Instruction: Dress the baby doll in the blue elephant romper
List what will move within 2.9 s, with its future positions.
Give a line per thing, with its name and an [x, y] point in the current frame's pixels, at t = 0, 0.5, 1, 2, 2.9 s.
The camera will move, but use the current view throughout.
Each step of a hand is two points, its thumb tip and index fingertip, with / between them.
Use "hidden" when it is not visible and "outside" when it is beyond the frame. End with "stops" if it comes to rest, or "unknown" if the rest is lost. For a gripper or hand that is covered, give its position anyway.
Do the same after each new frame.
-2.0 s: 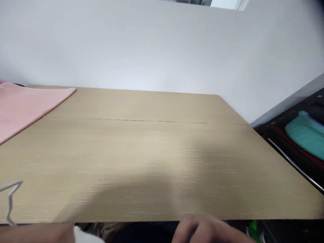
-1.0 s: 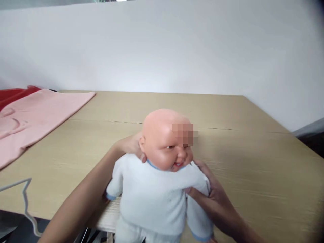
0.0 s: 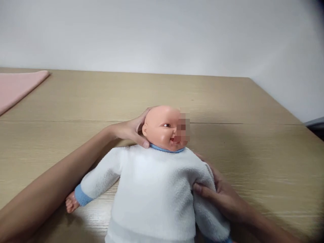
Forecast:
baby doll in white clothes: [153, 216] [153, 216] [155, 201] [149, 147] [144, 167]
left hand: [149, 151]/[165, 110] [153, 149]/[161, 108] [155, 142]/[159, 109] [151, 112]/[150, 92] [107, 98]/[109, 100]
right hand: [192, 185]/[184, 156] [196, 189]/[190, 150] [197, 177]/[196, 149] [201, 164]/[198, 144] [205, 166]/[209, 148]

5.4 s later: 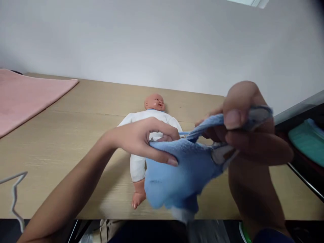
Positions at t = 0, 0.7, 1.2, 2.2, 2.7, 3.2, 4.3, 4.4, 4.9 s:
blue elephant romper: [185, 165] [143, 129] [155, 125] [155, 120] [156, 113] [157, 113] [150, 183] [152, 179] [154, 184]
left hand: [175, 172]/[174, 154] [144, 102]/[136, 101] [146, 120]/[147, 119] [148, 110]/[153, 108] [155, 101]/[153, 111] [155, 107]/[144, 119] [138, 184]/[138, 168] [140, 180]/[140, 165] [142, 188]/[144, 162]

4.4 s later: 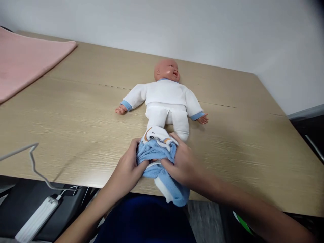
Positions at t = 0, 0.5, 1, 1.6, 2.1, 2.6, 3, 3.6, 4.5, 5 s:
blue elephant romper: [160, 159] [162, 164] [163, 163] [166, 158] [167, 151] [165, 155] [171, 152] [186, 155] [187, 150] [188, 146]
left hand: [147, 158]/[148, 143] [149, 167]/[153, 141] [154, 164]/[154, 140] [150, 157]/[151, 139] [154, 159]/[149, 141] [146, 159]/[142, 140] [141, 139]/[139, 141] [200, 155]/[197, 140] [182, 154]/[181, 151] [176, 154]/[186, 143]
right hand: [161, 156]/[160, 152] [169, 166]/[165, 141] [169, 164]/[161, 142] [165, 166]/[161, 148] [169, 154]/[166, 146] [176, 166]/[175, 153] [196, 142]/[185, 140] [209, 130]/[200, 135] [209, 159]/[195, 153] [210, 156]/[190, 150]

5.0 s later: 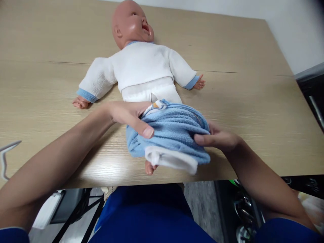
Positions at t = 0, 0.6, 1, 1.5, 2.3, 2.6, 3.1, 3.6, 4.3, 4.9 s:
blue elephant romper: [170, 134] [174, 123] [175, 125] [175, 128] [183, 148] [181, 148] [177, 141] [174, 137] [175, 135] [160, 139]
left hand: [149, 150]/[170, 129] [165, 131]/[161, 126] [175, 140]/[178, 132] [164, 141]/[160, 135] [174, 148]/[184, 125] [175, 150]/[188, 126] [172, 148]/[190, 124] [180, 145]/[182, 133] unknown
right hand: [196, 146]/[174, 138] [184, 143]/[174, 123] [196, 143]/[179, 138] [186, 154]/[172, 132] [202, 153]/[200, 145] [194, 152]/[193, 146] [184, 150]/[201, 131] [190, 141]/[187, 134] [199, 139]/[198, 130] [178, 119]/[179, 117]

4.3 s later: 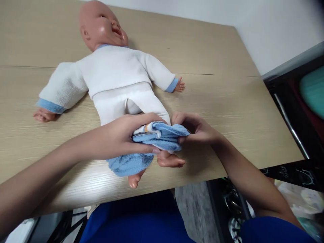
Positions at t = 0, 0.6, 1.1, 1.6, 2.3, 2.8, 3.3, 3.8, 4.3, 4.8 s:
baby doll in white clothes: [120, 82] [120, 82] [120, 82] [120, 82] [110, 82] [119, 86] stops
blue elephant romper: [153, 140] [135, 147] [122, 133] [115, 125] [119, 121] [127, 121] [123, 120] [119, 122] [121, 106] [126, 104]
right hand: [176, 143]/[176, 133] [154, 123]/[156, 121] [135, 107]/[146, 111] [132, 98]/[140, 100] [149, 119]/[146, 106] [145, 97]/[142, 103] [154, 95]/[159, 104] [144, 97]/[148, 97] [135, 71]/[144, 85] [150, 72]/[155, 76]

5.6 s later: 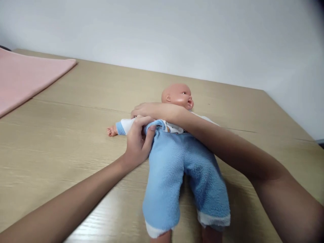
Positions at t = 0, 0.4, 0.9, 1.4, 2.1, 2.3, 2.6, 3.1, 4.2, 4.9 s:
left hand: [154, 126]/[156, 123] [159, 137]/[163, 136] [164, 152]/[162, 150] [157, 143]/[159, 139] [152, 111]/[149, 112] [152, 109]/[147, 112] [156, 109]/[149, 112] [159, 112]/[151, 115] [150, 138]/[145, 130] [155, 125]/[152, 119]

